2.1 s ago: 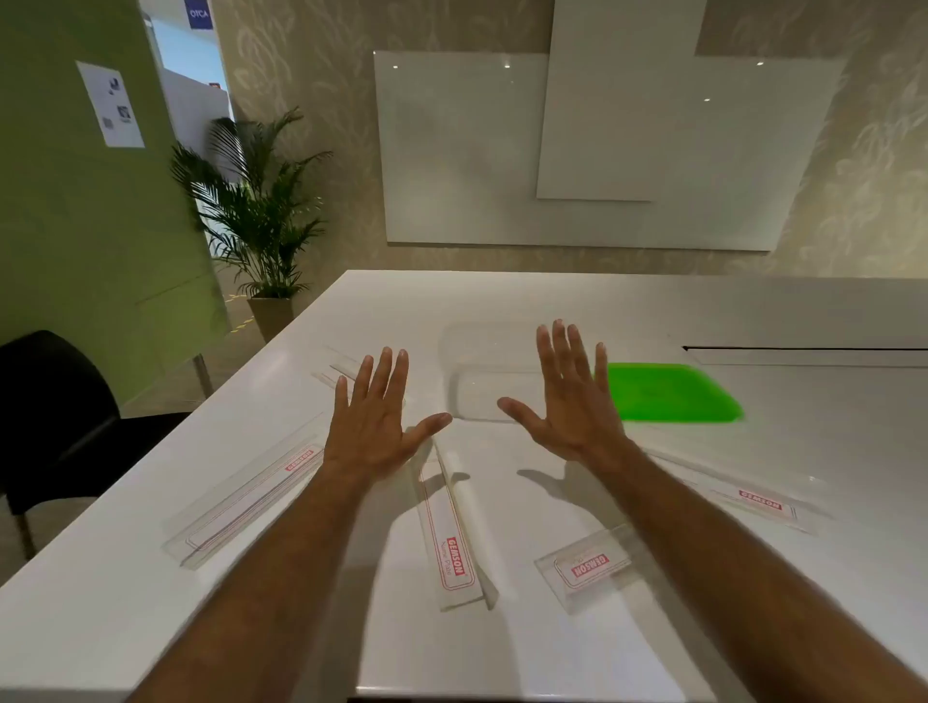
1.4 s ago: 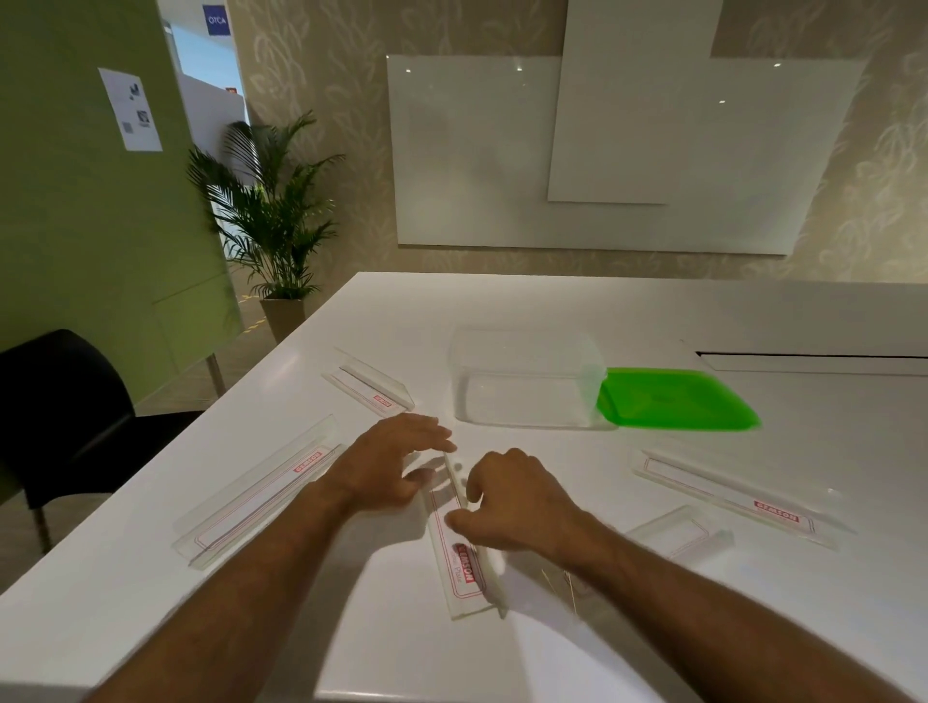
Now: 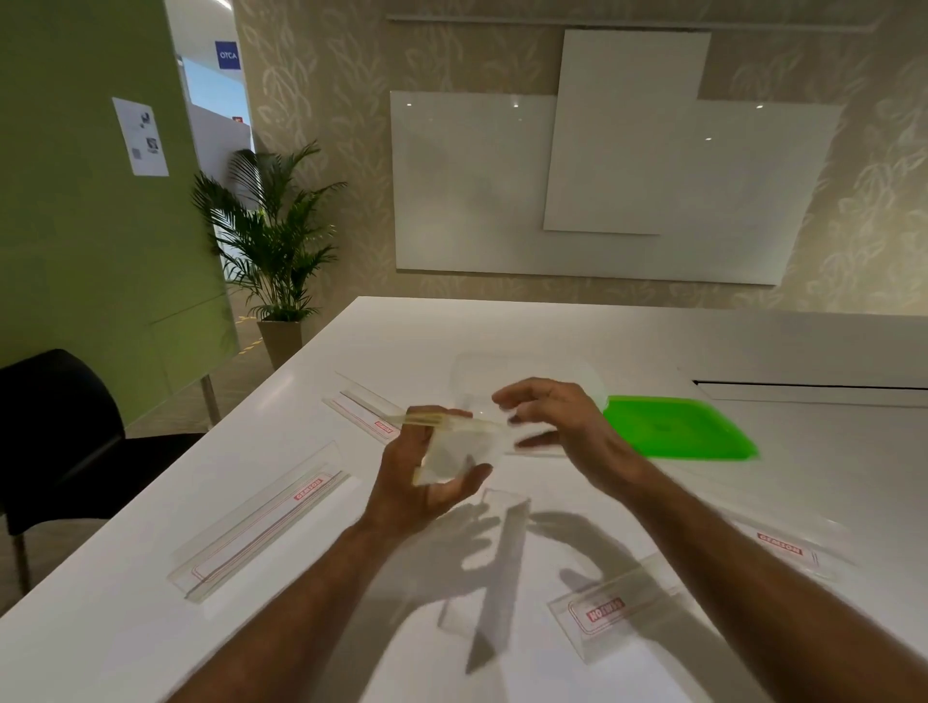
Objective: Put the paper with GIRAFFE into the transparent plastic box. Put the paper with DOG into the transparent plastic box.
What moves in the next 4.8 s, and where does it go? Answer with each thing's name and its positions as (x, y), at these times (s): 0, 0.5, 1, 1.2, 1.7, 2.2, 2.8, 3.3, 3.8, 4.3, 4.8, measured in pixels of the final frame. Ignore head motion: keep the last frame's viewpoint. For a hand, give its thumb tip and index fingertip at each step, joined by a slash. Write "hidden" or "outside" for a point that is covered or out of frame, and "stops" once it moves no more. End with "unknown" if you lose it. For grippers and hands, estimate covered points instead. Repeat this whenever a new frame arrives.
GIRAFFE paper in clear acrylic holder: (461, 446) (460, 429) (476, 403) (501, 376) (524, 347) (517, 382) (517, 402) stops
left hand: (483, 463)/(460, 416) (486, 442)/(460, 397) (497, 398)/(463, 361) (490, 373)/(456, 338) (493, 354)/(485, 327) (486, 390)/(482, 370) (480, 409)/(484, 384) (508, 364)/(498, 340) (530, 383)/(490, 327) (591, 458)/(547, 389) (650, 584)/(620, 560)
right hand: (515, 416)/(494, 398) (513, 453)/(494, 387) (519, 435)/(506, 371) (539, 414)/(525, 355) (561, 380)/(546, 338) (554, 396)/(540, 380) (549, 415)/(537, 392) (535, 357)/(542, 334) (560, 383)/(583, 332) (602, 436)/(626, 372) (656, 560)/(645, 538)

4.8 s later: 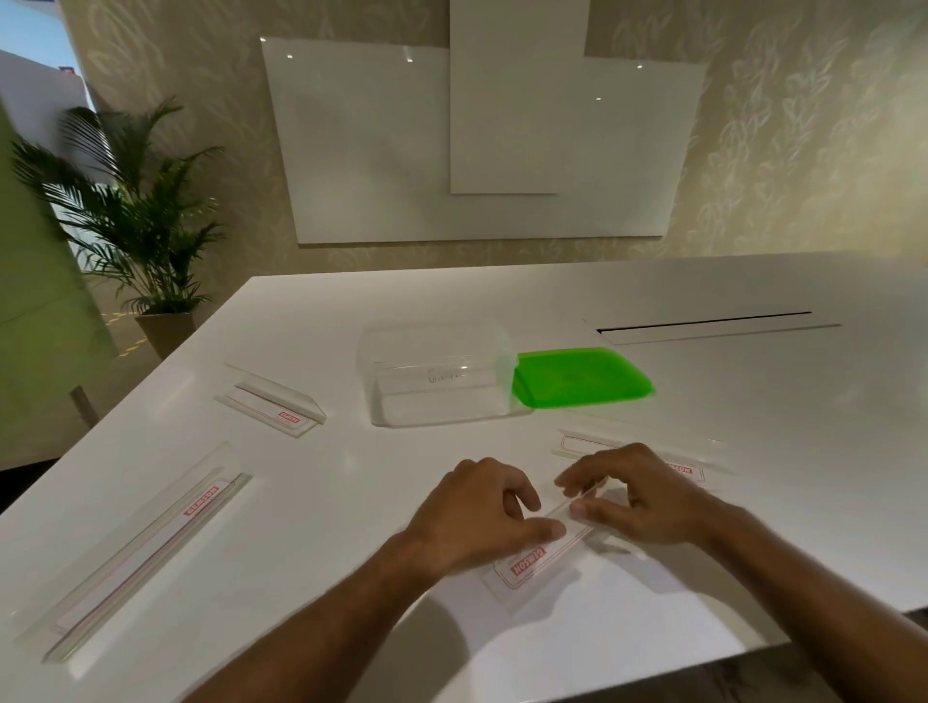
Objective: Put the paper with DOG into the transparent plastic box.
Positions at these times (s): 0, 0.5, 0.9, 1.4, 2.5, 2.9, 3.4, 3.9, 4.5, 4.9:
DOG paper in clear acrylic holder: (551, 545) (534, 526) (508, 503) (494, 456) (434, 330) (432, 352) stops
left hand: (565, 529)/(537, 510) (525, 492)/(523, 498) (475, 465)/(481, 476) (468, 468)/(458, 444) (410, 351)/(400, 344) (410, 369)/(403, 348) (411, 375)/(404, 352) (427, 319)/(409, 289) (473, 357)/(436, 303) (528, 390)/(496, 329)
right hand: (569, 504)/(559, 485) (557, 506)/(539, 465) (543, 508)/(528, 460) (529, 451)/(522, 426) (453, 344)/(453, 327) (452, 368)/(457, 353) (449, 373)/(450, 352) (459, 312)/(472, 281) (486, 357)/(516, 300) (546, 380)/(578, 323)

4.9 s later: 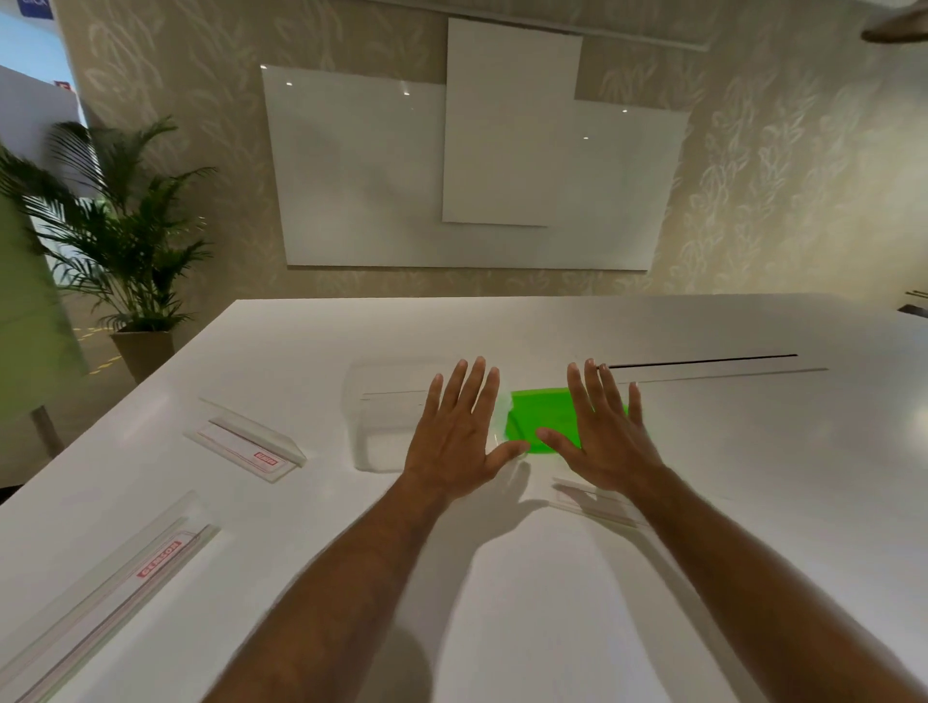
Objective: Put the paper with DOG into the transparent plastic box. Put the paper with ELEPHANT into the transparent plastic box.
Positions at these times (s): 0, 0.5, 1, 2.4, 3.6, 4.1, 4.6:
ELEPHANT paper in clear acrylic holder: (609, 504) (609, 504) (613, 493) (502, 459) (430, 360) (427, 404) (427, 431)
left hand: (524, 439)/(491, 371) (554, 475)/(556, 424) (570, 474)/(574, 458) (506, 437)/(506, 429) (406, 367)/(396, 349) (391, 415)/(390, 399) (382, 410)/(389, 422)
right hand: (542, 428)/(575, 368) (613, 476)/(624, 423) (626, 477)/(630, 481) (529, 477)/(507, 410) (467, 387)/(453, 344) (463, 408)/(443, 395) (458, 439)/(441, 423)

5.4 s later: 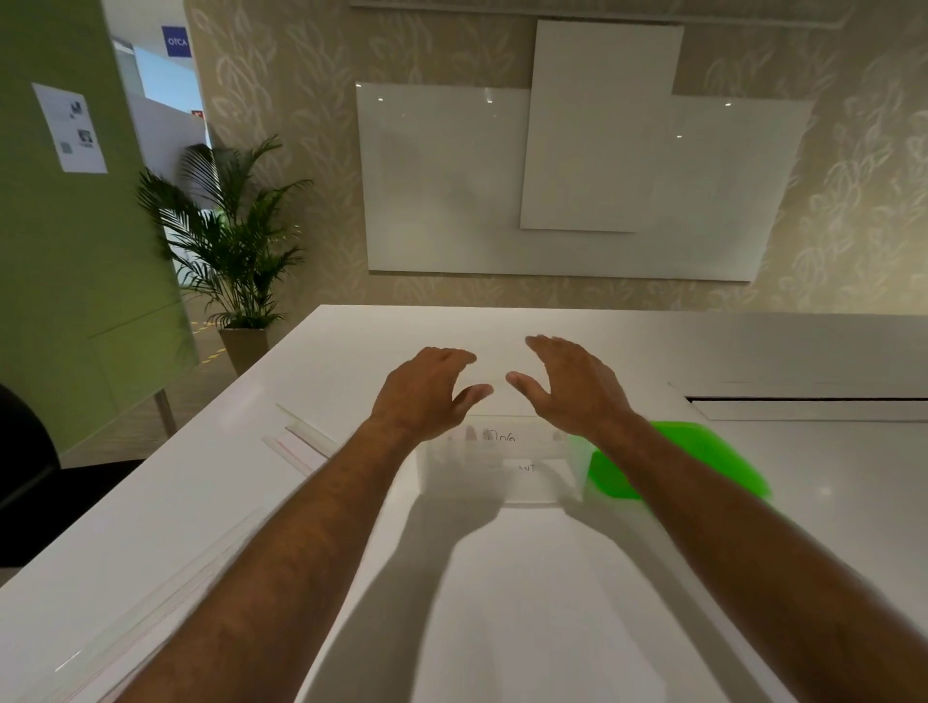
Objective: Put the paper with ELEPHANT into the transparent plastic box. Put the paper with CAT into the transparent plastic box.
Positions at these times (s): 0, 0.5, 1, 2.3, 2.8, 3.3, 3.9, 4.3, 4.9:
CAT paper in clear acrylic holder: (152, 616) (152, 616) (152, 616) (207, 600) (253, 585) (310, 544) (423, 442) (490, 399) (502, 433)
left hand: (488, 387)/(472, 358) (455, 452)/(409, 380) (341, 479)/(288, 401) (196, 558)/(201, 561) (226, 551)/(235, 555) (239, 529)/(265, 554) (354, 448)/(360, 433) (439, 393)/(437, 386) (459, 431)/(454, 418)
right hand: (514, 373)/(531, 338) (477, 435)/(507, 362) (381, 465)/(405, 383) (240, 601)/(213, 523) (277, 580)/(267, 529) (349, 527)/(351, 501) (472, 439)/(475, 411) (535, 400)/(537, 378) (546, 439)/(546, 420)

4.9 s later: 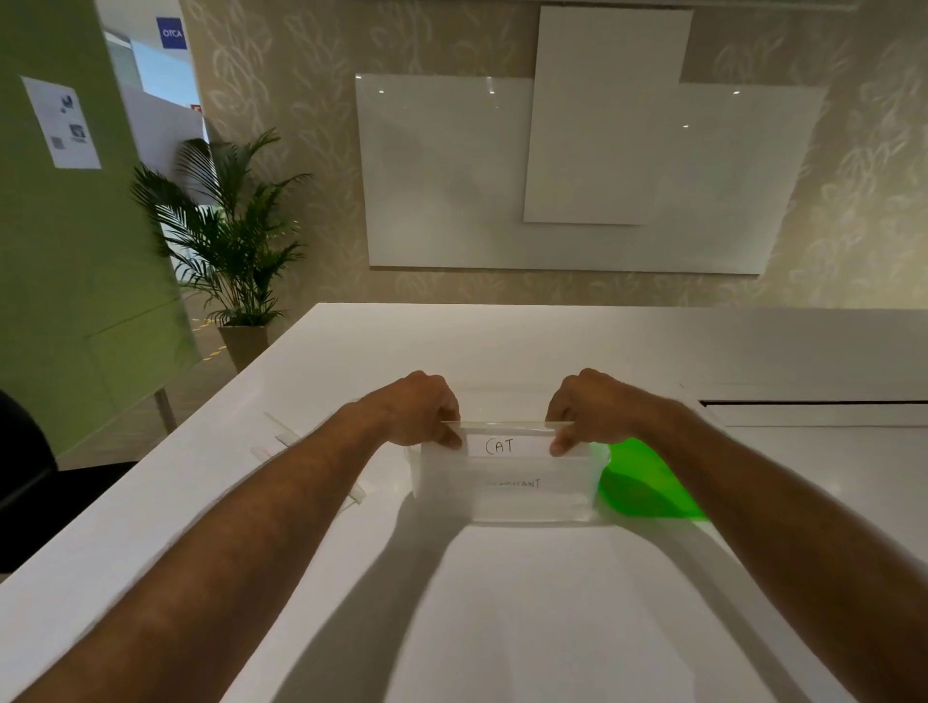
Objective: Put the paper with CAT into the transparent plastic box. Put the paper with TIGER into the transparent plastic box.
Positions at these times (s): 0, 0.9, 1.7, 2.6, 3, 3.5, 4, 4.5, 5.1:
CAT paper in clear acrylic holder: (505, 444) (501, 478) hidden (498, 480) stops
TIGER paper in clear acrylic holder: (287, 446) (287, 446) (287, 446) (287, 446) (290, 477) (262, 469) (230, 448) (271, 452) (342, 452)
left hand: (457, 444)/(453, 429) (449, 467)/(454, 454) (358, 437)/(326, 368) (285, 465)/(290, 404) (284, 483)/(308, 447) (259, 473)/(256, 479) (226, 447)/(220, 450) (270, 458)/(255, 439) (308, 445)/(303, 427)
right hand: (552, 453)/(552, 431) (552, 450)/(532, 451) (417, 410)/(462, 344) (301, 475)/(321, 428) (329, 483)/(333, 465) (305, 488)/(298, 489) (325, 471)/(300, 404) (329, 480)/(315, 398) (407, 475)/(399, 394)

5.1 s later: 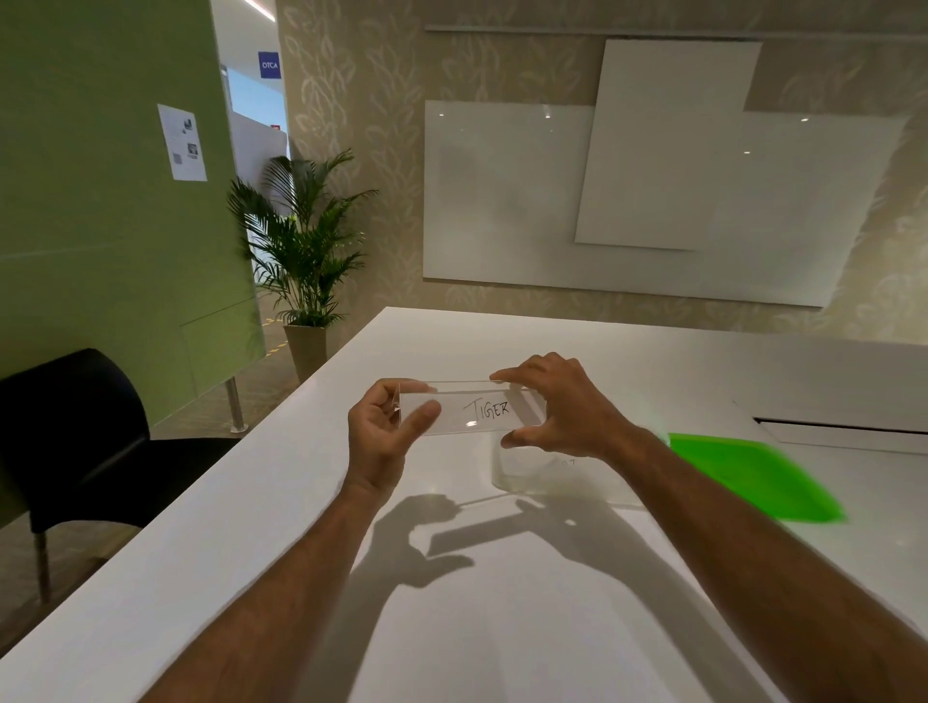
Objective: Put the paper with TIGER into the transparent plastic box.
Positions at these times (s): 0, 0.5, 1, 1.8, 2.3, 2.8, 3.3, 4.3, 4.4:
TIGER paper in clear acrylic holder: (467, 409) (517, 403) (564, 385) (567, 421) (566, 429) stops
transparent plastic box: (568, 461) (568, 461) (568, 461) (568, 461) (568, 461) (568, 461) (574, 442) (533, 507) (522, 521)
left hand: (437, 403)/(425, 393) (492, 398)/(479, 384) (533, 388)/(526, 373) (530, 421)/(527, 404) (529, 431)/(528, 411) (540, 390)/(530, 368) (493, 382)/(530, 396) (417, 436)/(476, 445) (402, 446)/(465, 454)
right hand: (501, 441)/(495, 376) (549, 434)/(552, 374) (599, 417)/(592, 364) (595, 433)/(580, 408) (592, 444)/(579, 417) (598, 393)/(606, 369) (661, 401)/(625, 414) (648, 452)/(596, 454) (642, 461)/(586, 465)

